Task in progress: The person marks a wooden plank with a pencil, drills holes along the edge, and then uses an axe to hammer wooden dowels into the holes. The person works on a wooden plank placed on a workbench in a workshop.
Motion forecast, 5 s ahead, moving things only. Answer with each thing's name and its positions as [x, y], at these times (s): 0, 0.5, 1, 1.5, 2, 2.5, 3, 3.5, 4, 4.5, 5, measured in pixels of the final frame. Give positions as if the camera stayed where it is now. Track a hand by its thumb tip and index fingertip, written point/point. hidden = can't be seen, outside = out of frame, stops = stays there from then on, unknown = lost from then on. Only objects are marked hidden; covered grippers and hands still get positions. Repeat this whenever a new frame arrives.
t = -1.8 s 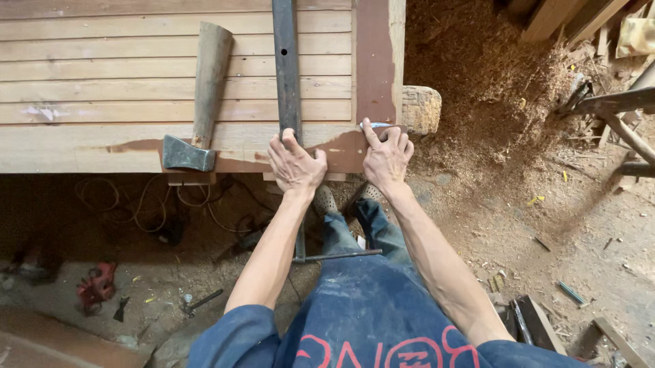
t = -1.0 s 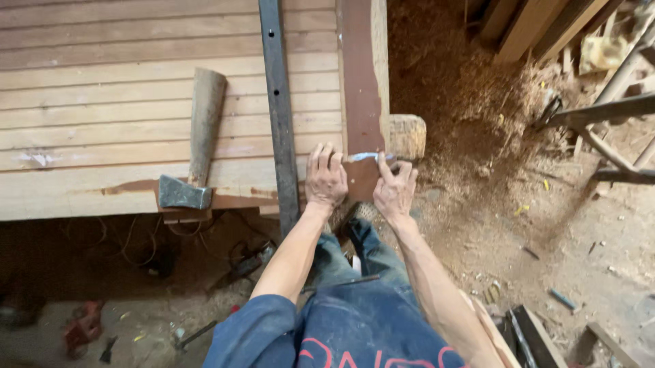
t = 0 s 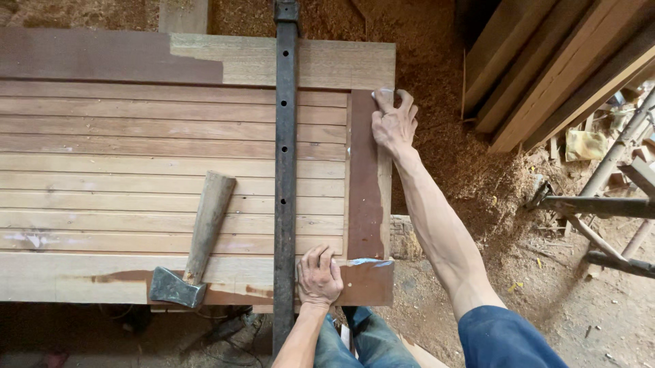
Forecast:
hatchet with wooden handle: [202, 248] [202, 248] [202, 248] [202, 248] [202, 248] [195, 256] [218, 313] [427, 262] [518, 142] [462, 153] [392, 144]
left hand: [334, 260]/[332, 248] [333, 258]/[331, 248] [333, 255]/[330, 244] [339, 257]/[338, 250] [221, 287]/[220, 282] [206, 286]/[182, 273] [205, 325]/[199, 317] [343, 207]/[332, 182] [353, 187]/[331, 163] [352, 187]/[336, 162] [358, 191]/[340, 166]
right hand: [378, 117]/[377, 96] [365, 122]/[366, 96] [368, 165]/[381, 136] [397, 244]/[415, 218] [395, 246]/[407, 216] [409, 277]/[414, 282] [336, 329]/[346, 306] [419, 249]/[411, 235] [456, 125]/[459, 125] [450, 136]/[441, 133] [382, 150]/[384, 147]

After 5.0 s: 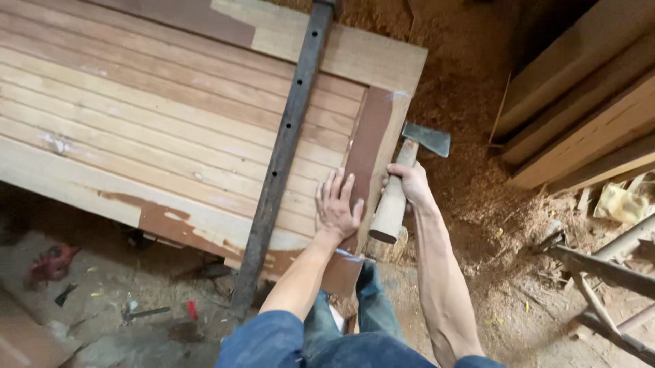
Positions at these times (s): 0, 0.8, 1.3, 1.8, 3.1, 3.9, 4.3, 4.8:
hatchet with wooden handle: [403, 176] [486, 302] [405, 295] [390, 176] [367, 283] [370, 84] stops
left hand: [358, 211]/[347, 183] [280, 237]/[277, 221] [301, 223]/[300, 210] [306, 222]/[301, 207] [311, 227]/[310, 217] [242, 357]/[242, 353] [199, 366]/[216, 361] outside/[171, 363]
right hand: [392, 178]/[395, 175] [442, 266]/[447, 264] [396, 287]/[398, 273] [400, 169]/[407, 164] [351, 290]/[351, 265] [257, 331]/[268, 327] [200, 350]/[206, 349] [149, 339]/[157, 334]

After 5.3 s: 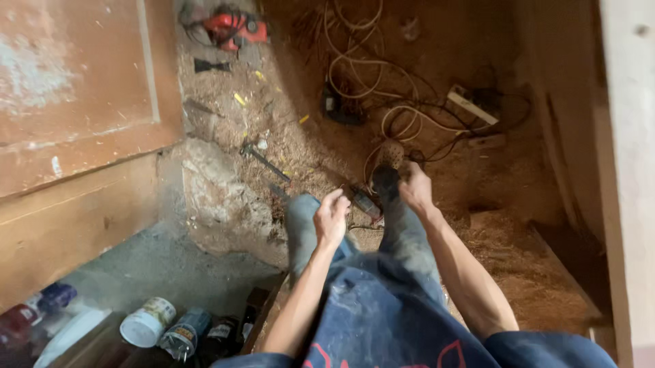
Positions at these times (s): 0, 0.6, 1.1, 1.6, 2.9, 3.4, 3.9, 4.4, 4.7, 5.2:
hatchet with wooden handle: outside outside outside outside outside outside [606, 345] outside [639, 281] [616, 316]
dark grey corded electric drill: [341, 106] [341, 106] [314, 123] [534, 227] hidden outside outside outside outside outside
left hand: [341, 207]/[341, 201] [326, 175]/[325, 174] [340, 171]/[336, 169] [536, 221]/[512, 195] outside outside outside outside outside outside
right hand: [405, 183]/[405, 165] [346, 96]/[349, 91] [353, 107]/[358, 101] [549, 278]/[567, 253] unknown

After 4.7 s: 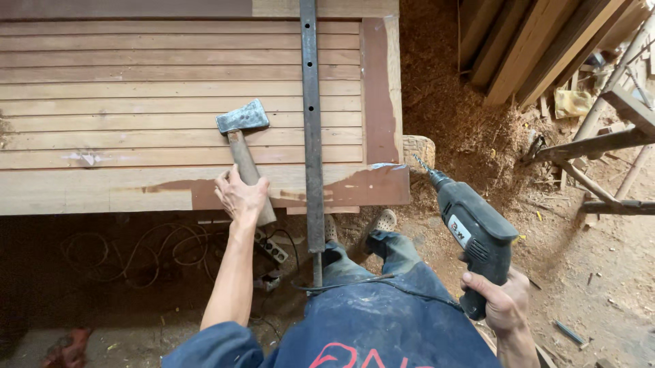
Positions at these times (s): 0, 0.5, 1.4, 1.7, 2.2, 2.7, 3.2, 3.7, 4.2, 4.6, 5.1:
hatchet with wooden handle: [244, 155] [304, 123] stops
dark grey corded electric drill: [473, 231] [494, 211] [495, 193] [489, 192] [478, 175] [487, 187] [475, 190] [476, 189] [473, 183] [471, 179] [473, 172]
left hand: [264, 181]/[233, 165] [386, 257]/[378, 243] [524, 205]/[499, 175] [523, 199]/[500, 169] [500, 172]/[482, 160] [492, 176]/[476, 163] [484, 186]/[471, 166] [485, 189]/[469, 166] [486, 189]/[466, 166] [487, 187]/[466, 165] [490, 183]/[474, 164]
right hand: [466, 277]/[467, 261] [499, 259]/[495, 249] [524, 243]/[523, 227] [523, 244]/[519, 234] [522, 217]/[513, 176] [545, 230]/[530, 174] [534, 221]/[515, 182] [533, 229]/[505, 182] [533, 221]/[493, 171] [523, 210]/[481, 165] [508, 213]/[480, 158]

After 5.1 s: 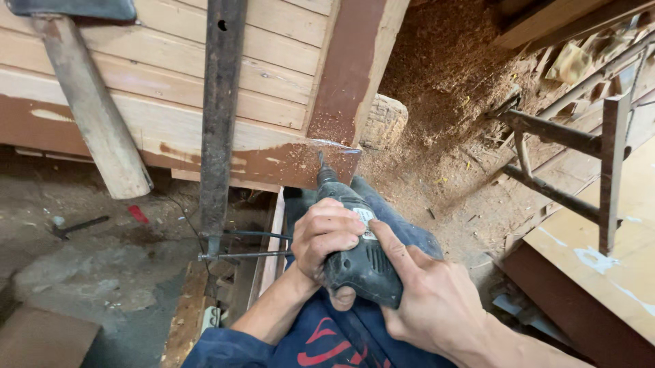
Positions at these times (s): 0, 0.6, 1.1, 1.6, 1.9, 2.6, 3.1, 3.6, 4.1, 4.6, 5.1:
dark grey corded electric drill: [352, 241] [376, 241] [373, 247] [363, 244] [355, 249] [375, 263] [378, 264] [372, 263] [367, 266] [367, 263] [368, 249]
left hand: [355, 292]/[351, 237] [385, 284]/[370, 239] [369, 276]/[361, 246] [362, 271]/[358, 241] [356, 268]/[356, 248] [388, 296]/[388, 285] [392, 288]/[392, 278] [389, 304]/[387, 279] [380, 315]/[378, 279] [375, 308]/[372, 271] [370, 299]/[365, 258]
right hand: [386, 305]/[375, 209] [381, 297]/[387, 219] [380, 291]/[382, 219] [374, 289]/[374, 216] [367, 290]/[367, 217] [382, 336]/[394, 244] [379, 325]/[394, 238] [379, 325]/[392, 235] [381, 328]/[386, 237] [379, 317]/[385, 235] [392, 305]/[383, 224]

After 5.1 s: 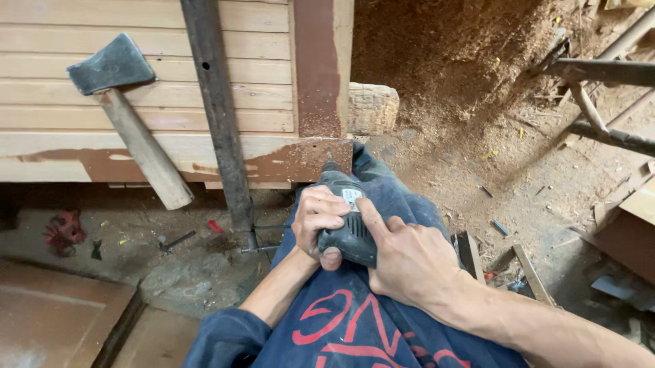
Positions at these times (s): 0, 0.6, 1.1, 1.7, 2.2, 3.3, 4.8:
dark grey corded electric drill: [344, 215] [341, 212] [344, 224] [339, 198] [339, 195] [343, 206] [334, 199]
left hand: [337, 255]/[338, 221] [330, 255]/[332, 218] [328, 242]/[333, 206] [323, 176]/[334, 174] [323, 181]/[333, 173] [325, 166]/[329, 171] [315, 180]/[324, 173]
right hand: [376, 268]/[363, 193] [376, 257]/[359, 192] [376, 254]/[362, 193] [353, 231]/[353, 192] [352, 226]/[350, 191] [346, 244]/[342, 182] [351, 234]/[346, 191]

